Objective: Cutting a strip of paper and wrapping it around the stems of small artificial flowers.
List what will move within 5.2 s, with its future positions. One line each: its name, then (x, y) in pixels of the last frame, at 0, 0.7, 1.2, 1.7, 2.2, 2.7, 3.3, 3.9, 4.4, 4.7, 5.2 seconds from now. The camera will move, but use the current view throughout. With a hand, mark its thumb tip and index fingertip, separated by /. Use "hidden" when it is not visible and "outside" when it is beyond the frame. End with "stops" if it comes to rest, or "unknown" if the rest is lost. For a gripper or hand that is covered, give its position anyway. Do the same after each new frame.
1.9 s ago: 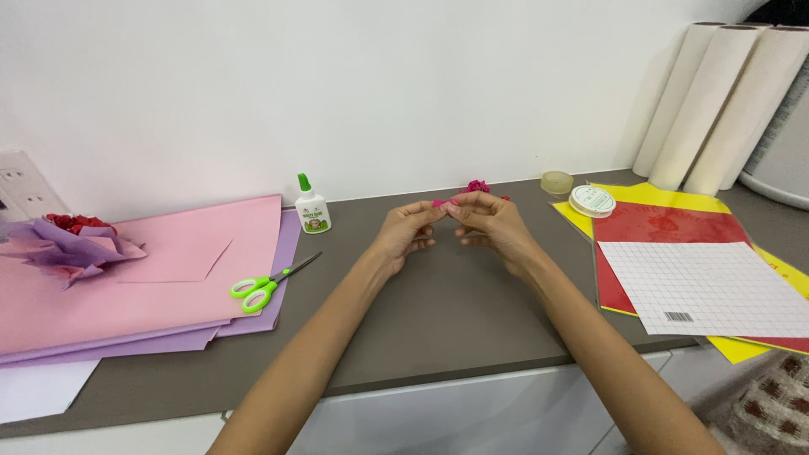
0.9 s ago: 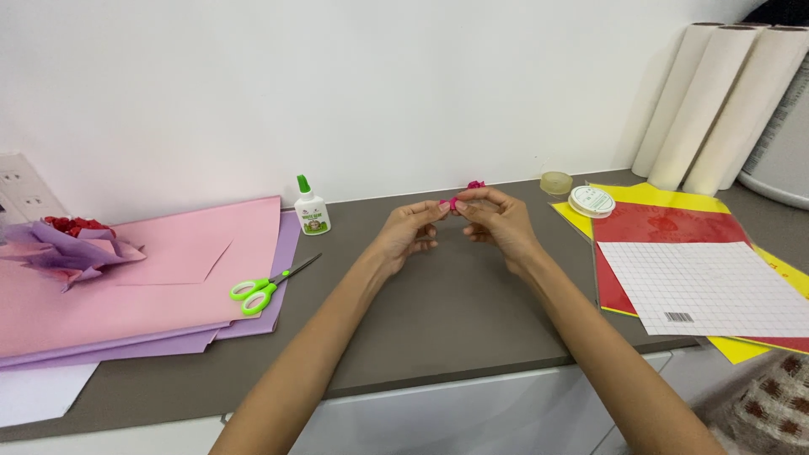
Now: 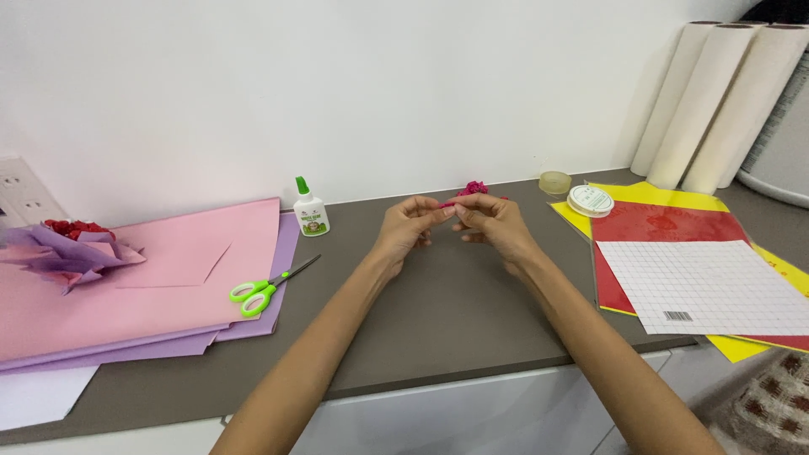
green-handled scissors: (277, 281) (277, 281) (277, 281) (277, 281) (271, 284) (270, 281) (275, 281) (286, 281) (390, 248) (416, 247) (414, 247)
small magenta paper-strip flower: (449, 205) (455, 207) (450, 213) (444, 222) stops
left hand: (451, 211)/(443, 207) (459, 224)/(456, 197) (448, 211)/(445, 205) (383, 215)/(384, 219) (243, 307)/(240, 298) (234, 289)/(242, 284) (243, 290)/(247, 293) (271, 301)/(249, 292) (399, 274)/(377, 286) (413, 270)/(391, 283) (405, 267)/(387, 285)
right hand: (454, 205)/(450, 201) (461, 205)/(459, 200) (453, 212)/(450, 209) (451, 223)/(446, 220) (453, 223)/(448, 219) (452, 223)/(448, 218) (452, 225)/(448, 219) (453, 223)/(450, 218) (455, 222)/(448, 220) stops

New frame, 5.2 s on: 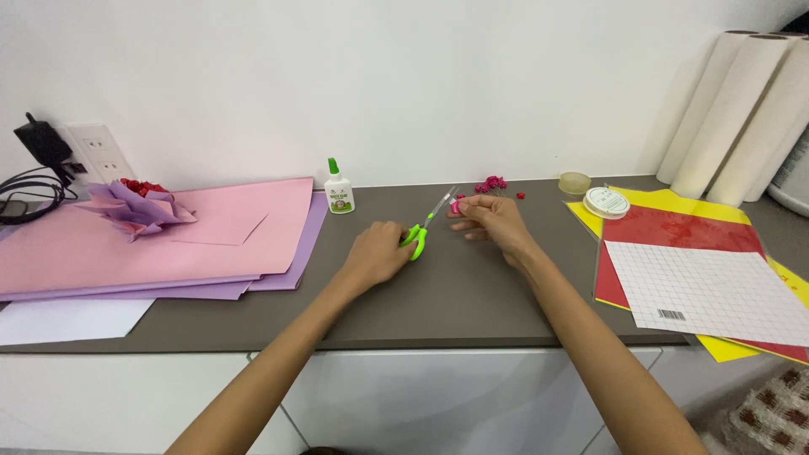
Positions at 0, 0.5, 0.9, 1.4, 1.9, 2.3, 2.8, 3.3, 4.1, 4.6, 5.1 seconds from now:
green-handled scissors: (425, 224) (401, 232) (377, 236) (362, 261) (346, 248) stops
left hand: (416, 242)/(398, 256) (378, 246)/(368, 243) (362, 246)/(366, 238) (349, 250)/(351, 248) (451, 275)/(441, 249) (514, 357)/(523, 371) (433, 217)/(442, 218) (451, 210)/(456, 213) (447, 214)/(453, 211) (453, 216)/(451, 212) (447, 208)/(451, 207)
right hand: (459, 204)/(455, 205) (472, 202)/(470, 199) (471, 202)/(468, 199) (472, 203)/(469, 200) (470, 206)/(468, 201) (469, 204)/(465, 203) (465, 207)/(461, 200) (461, 208)/(457, 203) (454, 223)/(454, 202) (460, 225)/(458, 209) (461, 220)/(456, 205)

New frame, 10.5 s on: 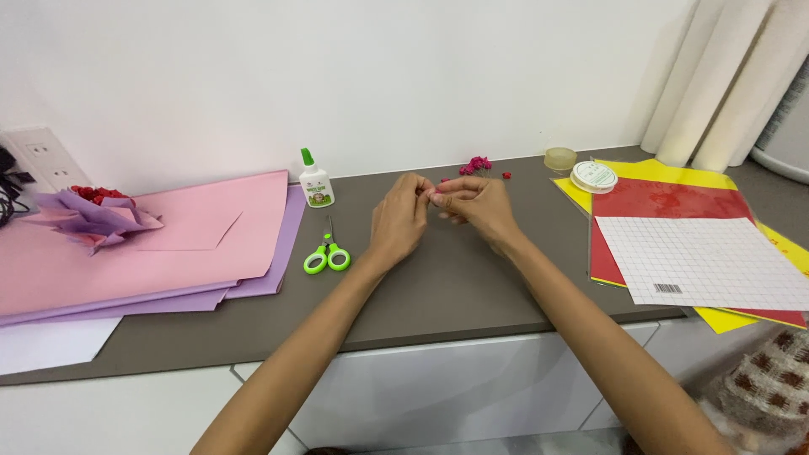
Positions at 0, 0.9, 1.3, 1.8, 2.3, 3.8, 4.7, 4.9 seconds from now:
right hand: (432, 199)/(439, 188) (437, 201)/(437, 185) (436, 207)/(433, 192) (443, 182)/(437, 182) stops

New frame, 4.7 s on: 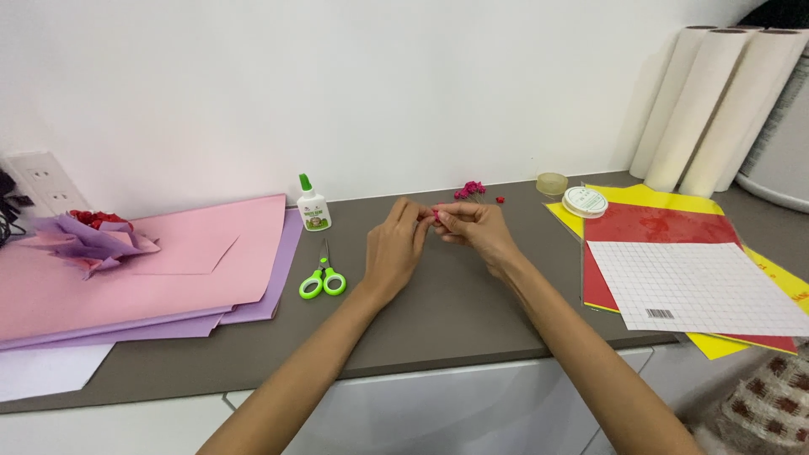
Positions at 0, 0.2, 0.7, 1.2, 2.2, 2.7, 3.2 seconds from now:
left hand: (429, 218)/(428, 219) (428, 218)/(427, 220) (428, 221)/(425, 222) (428, 219)/(426, 218) (430, 221)/(427, 222) (438, 233)/(435, 215) (429, 228)/(426, 223)
right hand: (438, 212)/(433, 208) (437, 214)/(433, 211) (436, 214)/(433, 207) (442, 206)/(436, 206) (438, 214)/(433, 210) (439, 217)/(439, 202) (471, 205)/(470, 220)

